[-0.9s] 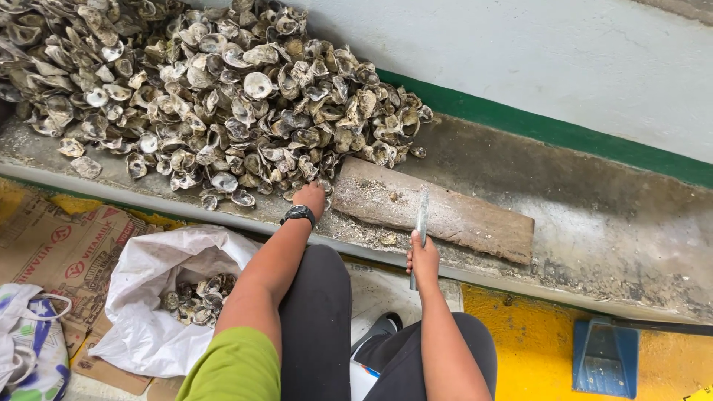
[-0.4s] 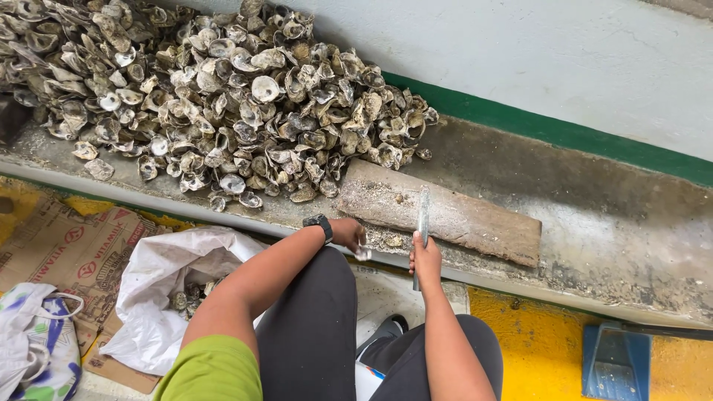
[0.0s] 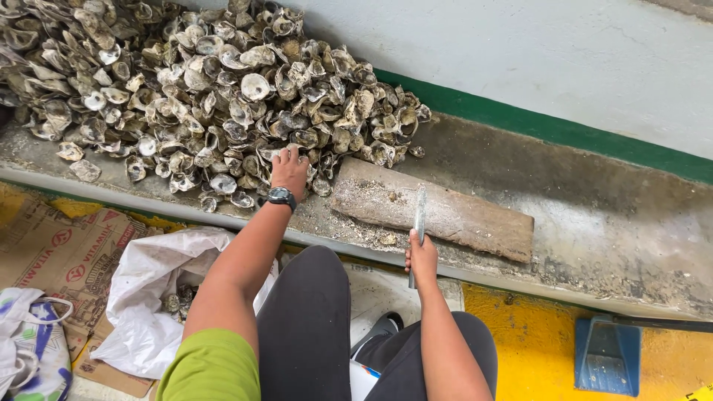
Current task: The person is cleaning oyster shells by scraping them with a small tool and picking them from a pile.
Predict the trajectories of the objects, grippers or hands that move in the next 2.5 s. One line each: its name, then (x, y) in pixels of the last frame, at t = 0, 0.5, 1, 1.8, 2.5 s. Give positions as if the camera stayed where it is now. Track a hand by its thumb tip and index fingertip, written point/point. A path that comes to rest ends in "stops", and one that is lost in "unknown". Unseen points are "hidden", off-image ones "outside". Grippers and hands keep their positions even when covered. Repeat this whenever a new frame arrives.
metal scraping tool: (419, 228) (421, 226) (411, 226) (401, 223) (439, 218)
oyster shell: (290, 151) (350, 165) (377, 198) (376, 191) (378, 192)
left hand: (296, 177)/(304, 157) (345, 170)/(348, 170) (363, 198)/(364, 197) (373, 200)/(367, 199) (376, 197)/(369, 198)
right hand: (413, 229)/(408, 243) (417, 229)/(410, 238) (406, 234)/(408, 243) (398, 237)/(405, 241) (425, 240)/(423, 236)

